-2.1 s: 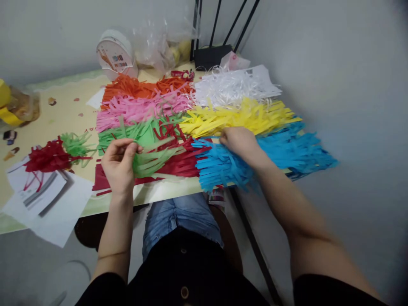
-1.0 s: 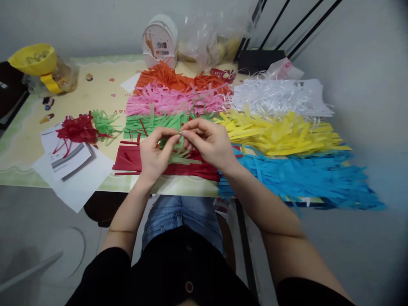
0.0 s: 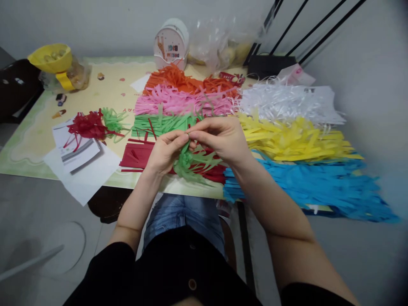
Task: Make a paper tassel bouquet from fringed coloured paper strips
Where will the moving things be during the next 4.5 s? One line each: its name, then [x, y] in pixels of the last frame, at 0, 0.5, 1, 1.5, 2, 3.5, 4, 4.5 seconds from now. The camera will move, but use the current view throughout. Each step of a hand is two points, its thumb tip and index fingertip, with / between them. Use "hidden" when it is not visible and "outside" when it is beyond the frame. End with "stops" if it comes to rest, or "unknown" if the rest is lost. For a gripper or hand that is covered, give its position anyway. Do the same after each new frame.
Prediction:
green fringed paper tassel: [189, 160] [182, 153] [89, 117] [78, 120] stops
pink fringed paper tassel: hidden hidden hidden [183, 102] [183, 102] [184, 101] [200, 73] outside
left hand: [194, 136]/[187, 144] [187, 138]/[181, 137] [83, 104]/[76, 105] [173, 110]/[178, 110] [153, 101]/[149, 106] [175, 99]/[176, 101] [195, 55]/[198, 38] [159, 5]/outside
right hand: [187, 136]/[185, 138] [180, 117]/[187, 127] [169, 140]/[167, 141] [196, 98]/[193, 99] [213, 95]/[212, 95] [180, 114]/[178, 112] [170, 117]/[169, 110] [180, 119]/[179, 115]

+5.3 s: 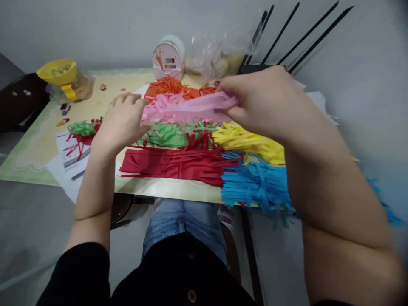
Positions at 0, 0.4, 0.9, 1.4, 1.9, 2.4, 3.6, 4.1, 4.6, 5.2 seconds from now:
pink fringed paper tassel: [194, 105] [223, 120] [206, 125] [209, 137] [200, 137] [201, 130] [201, 132] [202, 129] [198, 132] [198, 135]
left hand: [156, 125]/[157, 102] [194, 122]/[193, 117] [175, 116]/[180, 119] [194, 143]/[182, 142] [188, 137]/[175, 137] [184, 131]/[170, 132] [187, 136]/[175, 133] [179, 130]/[177, 136] [186, 135]/[178, 134] [177, 140]/[177, 144]
right hand: [208, 108]/[218, 112] [232, 118]/[246, 122] [233, 120]/[235, 121] [243, 133]/[223, 134] [206, 141]/[209, 132] [208, 129]/[222, 131] [214, 135]/[216, 134] [222, 125]/[217, 131] [213, 135]/[214, 135] [217, 140]/[213, 139]

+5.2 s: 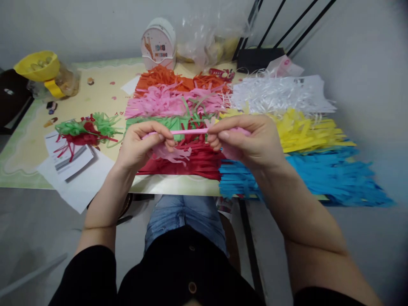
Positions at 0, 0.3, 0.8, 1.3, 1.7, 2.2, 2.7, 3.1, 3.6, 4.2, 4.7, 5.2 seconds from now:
pink fringed paper tassel: [190, 131] [187, 148] [197, 145] [199, 152] [182, 142] [202, 151] [200, 153] [191, 154] [196, 153] [178, 156] [177, 157] [174, 158]
left hand: [169, 137]/[169, 141] [180, 151]/[181, 150] [182, 143]/[189, 141] [186, 138]/[189, 132] [151, 128]/[158, 132] [180, 132]/[180, 138] [181, 138]/[182, 141] [182, 138]/[180, 139] [195, 134]/[189, 138] [177, 134]/[174, 138] [179, 135]/[176, 139] [181, 139]/[176, 142]
right hand: [210, 135]/[207, 134] [205, 153]/[194, 159] [193, 146]/[189, 146] [188, 135]/[183, 135] [243, 140]/[235, 140] [256, 133]/[246, 122] [248, 132]/[243, 129] [257, 132]/[252, 130] [196, 133]/[194, 135] [185, 128]/[185, 133] [179, 134]/[183, 143] [176, 139]/[181, 145]

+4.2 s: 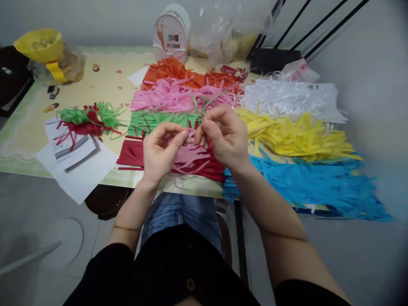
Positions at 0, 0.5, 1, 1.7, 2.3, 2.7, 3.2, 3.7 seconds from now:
left hand: [192, 131]/[187, 135] [195, 132]/[188, 136] [195, 137]/[187, 139] [191, 140]/[180, 137] [195, 139]/[179, 137] [195, 139]/[183, 137] [191, 139]/[187, 142] [191, 138]/[186, 139]
right hand: [202, 125]/[198, 130] [195, 131]/[195, 141] [190, 136]/[191, 143] [189, 138]/[185, 131] [189, 138]/[187, 136] [189, 136]/[187, 136] [190, 140]/[186, 132] [188, 140]/[189, 141]

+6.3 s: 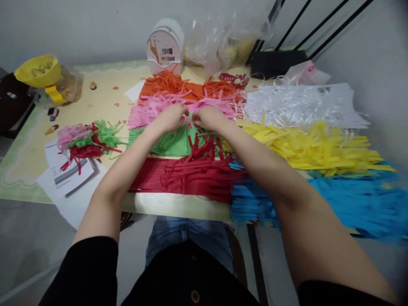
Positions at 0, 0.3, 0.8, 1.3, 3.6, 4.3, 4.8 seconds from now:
pink fringed paper tassel: [189, 111] [189, 111] [189, 111] [189, 111] hidden [200, 136] [211, 128]
left hand: [180, 118]/[188, 113] [184, 125]/[183, 122] [182, 122]/[181, 123] [180, 122]/[180, 125] unknown
right hand: [196, 122]/[193, 121] [197, 118]/[194, 119] [197, 119]/[195, 119] [198, 119]/[196, 118] [165, 126]/[165, 120] [196, 140]/[187, 121] [225, 129]/[233, 122]

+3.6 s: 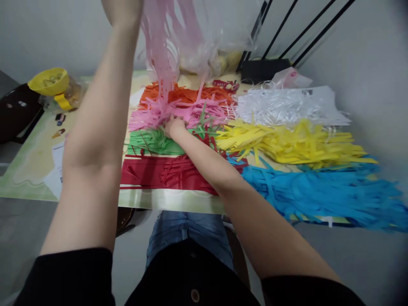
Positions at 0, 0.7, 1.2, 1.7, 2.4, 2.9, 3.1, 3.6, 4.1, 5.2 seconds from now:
pink fringed paper tassel: hidden [191, 130] [201, 123] [202, 138] [197, 156] [195, 151] stops
right hand: [164, 128]/[164, 123] [189, 135]/[182, 119] [212, 123]/[220, 118] [230, 130]/[229, 131] [238, 155]/[218, 145] [207, 160]/[220, 147] [210, 151]/[228, 149] [227, 143]/[226, 145] [216, 148]/[217, 142] [215, 145]/[216, 144]

